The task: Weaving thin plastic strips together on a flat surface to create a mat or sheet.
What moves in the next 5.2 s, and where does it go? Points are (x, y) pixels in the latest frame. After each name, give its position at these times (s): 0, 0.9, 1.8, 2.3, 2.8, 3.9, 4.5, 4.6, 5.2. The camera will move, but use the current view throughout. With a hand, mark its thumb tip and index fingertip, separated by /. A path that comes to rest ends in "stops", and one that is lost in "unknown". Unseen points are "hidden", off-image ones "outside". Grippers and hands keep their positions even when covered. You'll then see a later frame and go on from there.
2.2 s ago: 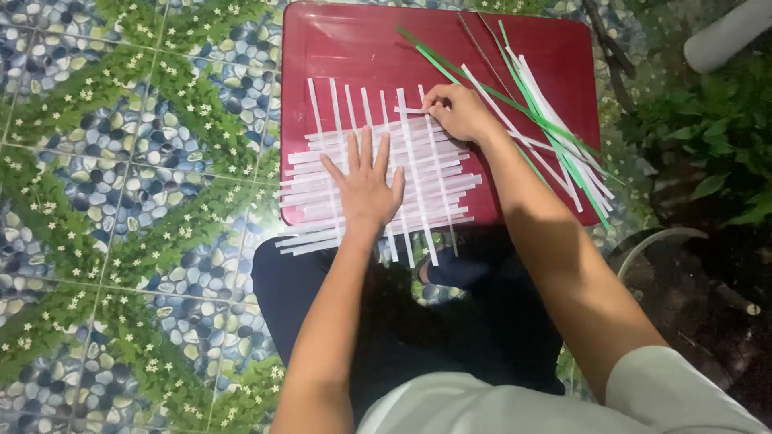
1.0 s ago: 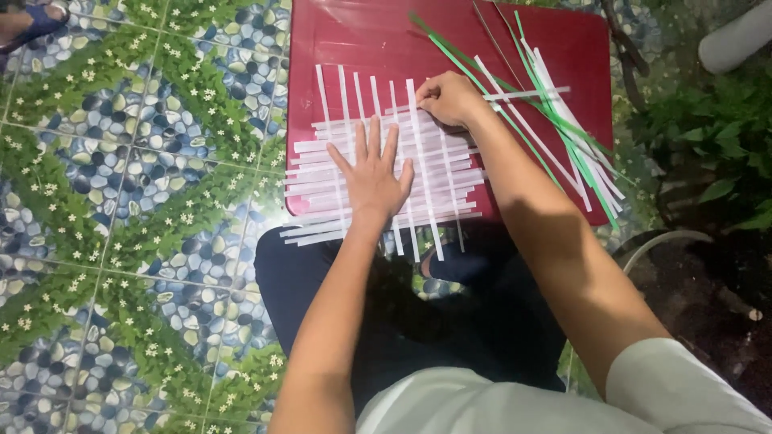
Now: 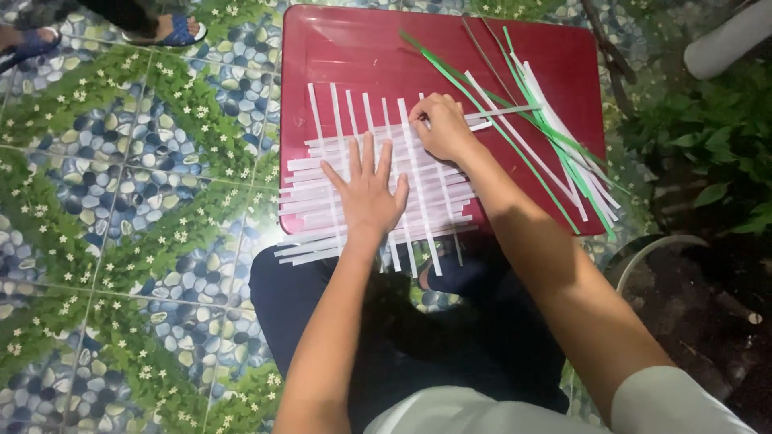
white plastic strip: (470, 116) (460, 121) (454, 122) (449, 119) (449, 114) (439, 99) (439, 120) stops
left hand: (404, 176)/(388, 142) (406, 175)/(389, 140) (405, 175)/(385, 138) (403, 175)/(385, 138) (404, 176)/(386, 139) (404, 175)/(386, 145) (405, 177)/(384, 141) (403, 176)/(383, 140) (374, 148)/(348, 128)
right hand: (415, 126)/(412, 122) (380, 118)/(377, 121) (384, 103)/(379, 114) (376, 98)/(378, 103) (380, 106)/(380, 106) (386, 116)/(384, 127) (389, 121)/(385, 115) (387, 120)/(385, 114) (382, 123)/(389, 123)

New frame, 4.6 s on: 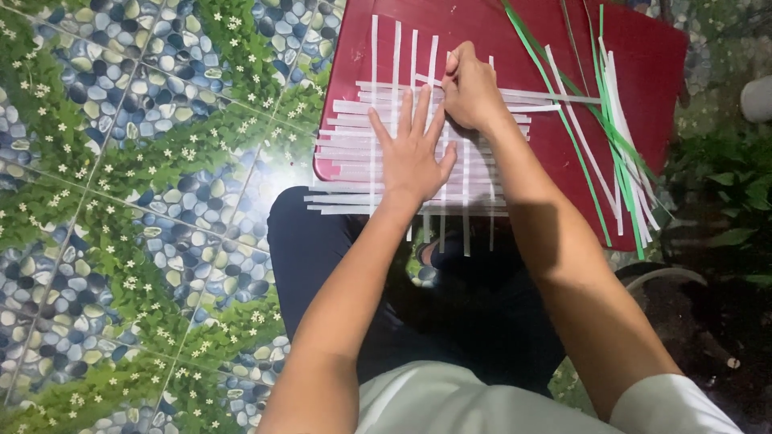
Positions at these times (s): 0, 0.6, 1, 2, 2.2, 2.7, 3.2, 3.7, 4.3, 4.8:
white plastic strip: (509, 93) (508, 87) (507, 89) (507, 84) (505, 86) (506, 84) (506, 83) (502, 78) stops
left hand: (457, 144)/(445, 99) (434, 106)/(411, 77) (429, 110)/(411, 63) (430, 109)/(405, 68) (430, 110)/(404, 69) (430, 110)/(406, 66) (431, 110)/(402, 67) (432, 110)/(404, 70) (406, 103)/(388, 53) (394, 118)/(380, 77)
right hand: (453, 78)/(454, 71) (447, 81)/(456, 82) (448, 81)/(456, 83) (442, 79)/(458, 77) (439, 80)/(454, 78) (447, 74)/(460, 72) (441, 76)/(452, 72) (430, 83)/(432, 74) (433, 78)/(431, 73) (419, 84)/(416, 79)

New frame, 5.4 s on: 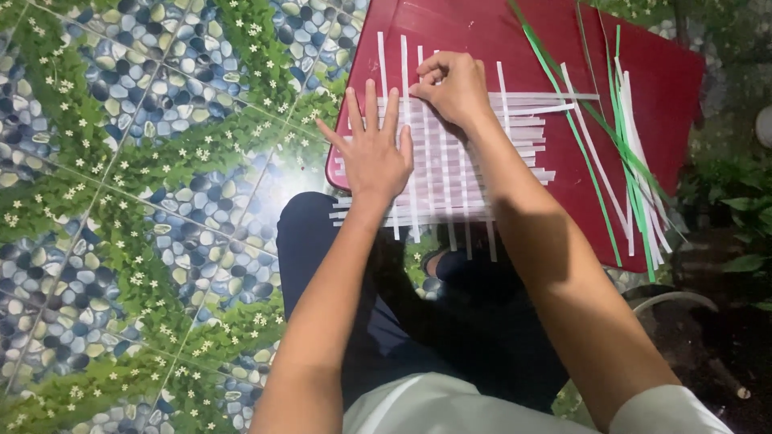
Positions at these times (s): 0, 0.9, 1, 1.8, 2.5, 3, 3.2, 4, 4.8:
white plastic strip: (502, 95) (490, 94) (490, 96) (486, 90) (489, 93) (492, 90) (493, 91) (478, 91) (472, 89)
left hand: (408, 125)/(394, 87) (405, 123)/(377, 84) stops
right hand: (409, 87)/(416, 78) (415, 86)/(412, 85) (414, 87)/(413, 86) (418, 87)/(410, 99) (421, 87)/(421, 99) (418, 87)/(415, 97) (418, 88)/(415, 97) (400, 83)/(402, 93) (393, 74)/(394, 88)

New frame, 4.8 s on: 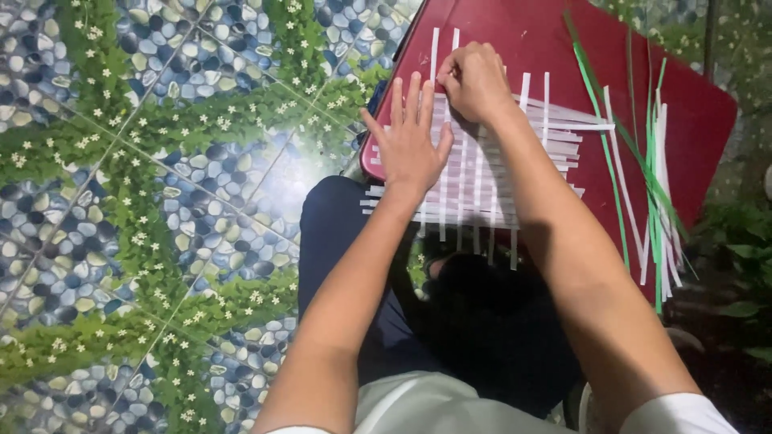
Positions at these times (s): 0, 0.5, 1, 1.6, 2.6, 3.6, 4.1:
woven white strip mat: (470, 162) (469, 159) (471, 160) (476, 164) (486, 160) stops
white plastic strip: (519, 99) (515, 93) (521, 101) (510, 103) (543, 101) stops
left hand: (451, 125)/(430, 80) (441, 123)/(411, 81) (442, 123)/(415, 78) (448, 126)/(440, 82) (491, 130)/(482, 86) stops
right hand: (443, 72)/(442, 86) (431, 75)/(433, 75) (472, 96)/(459, 92) (528, 103)/(523, 84) (560, 128)/(560, 109) (569, 188)/(573, 164) (572, 174)/(572, 159)

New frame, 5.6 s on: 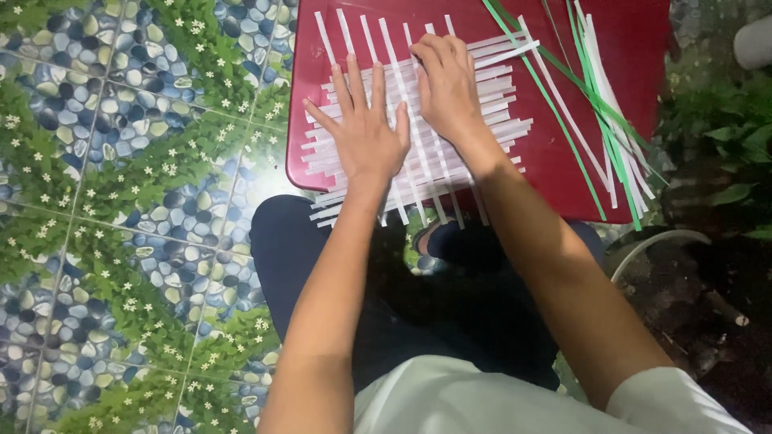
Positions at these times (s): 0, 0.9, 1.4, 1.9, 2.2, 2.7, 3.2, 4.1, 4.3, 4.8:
white plastic strip: (416, 60) (413, 60) (423, 62) (498, 85) stops
white plastic strip: (571, 113) (571, 113) (571, 113) (571, 113) (571, 113) (596, 136) (639, 140) stops
green plastic strip: (554, 108) (554, 108) (554, 108) (554, 108) (554, 108) (567, 119) (577, 118) stops
left hand: (402, 102)/(378, 60) (400, 102)/(373, 66) (401, 102)/(365, 63) (413, 91)/(383, 48) (416, 93)/(397, 46) (413, 106)/(399, 60) (457, 125)/(458, 80) (462, 131)/(460, 87) stops
right hand: (425, 70)/(414, 48) (423, 73)/(405, 63) (427, 71)/(406, 63) (429, 108)/(437, 71) (542, 108)/(570, 72) (568, 123)/(571, 121) (485, 132)/(495, 99) (486, 210)/(501, 191) (476, 236)/(483, 230) (473, 234)/(480, 211)

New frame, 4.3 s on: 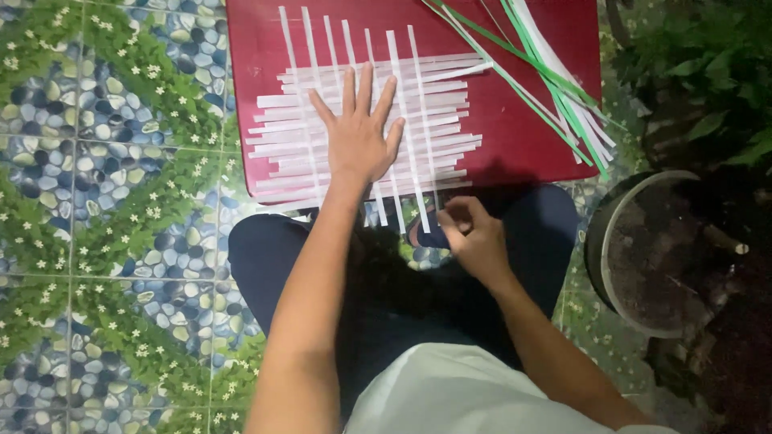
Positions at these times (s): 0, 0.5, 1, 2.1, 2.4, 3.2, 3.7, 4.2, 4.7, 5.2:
woven white strip mat: (359, 133) (362, 133) (362, 136) (360, 140) (359, 139) (360, 145) stops
white plastic strip: (516, 84) (516, 84) (516, 84) (516, 84) (516, 84) (516, 84) (531, 94) (537, 80) (518, 91) (504, 65)
green plastic strip: (510, 81) (510, 81) (510, 81) (510, 81) (494, 75) (523, 67) (515, 46) stops
left hand: (405, 118)/(394, 77) (405, 118)/(395, 76) (403, 118)/(393, 75) (397, 118)/(374, 77) (398, 121)/(377, 79) (398, 125)/(380, 83) (397, 126)/(380, 87) (397, 128)/(380, 87) stops
right hand: (440, 217)/(446, 209) (436, 216)/(439, 192) (447, 175)/(450, 156) (495, 84)/(516, 56) (502, 82)/(505, 79) (534, 82)/(532, 82) (501, 89)/(504, 88) (530, 68)/(521, 64) (498, 71)/(492, 77) (474, 51)/(470, 58)

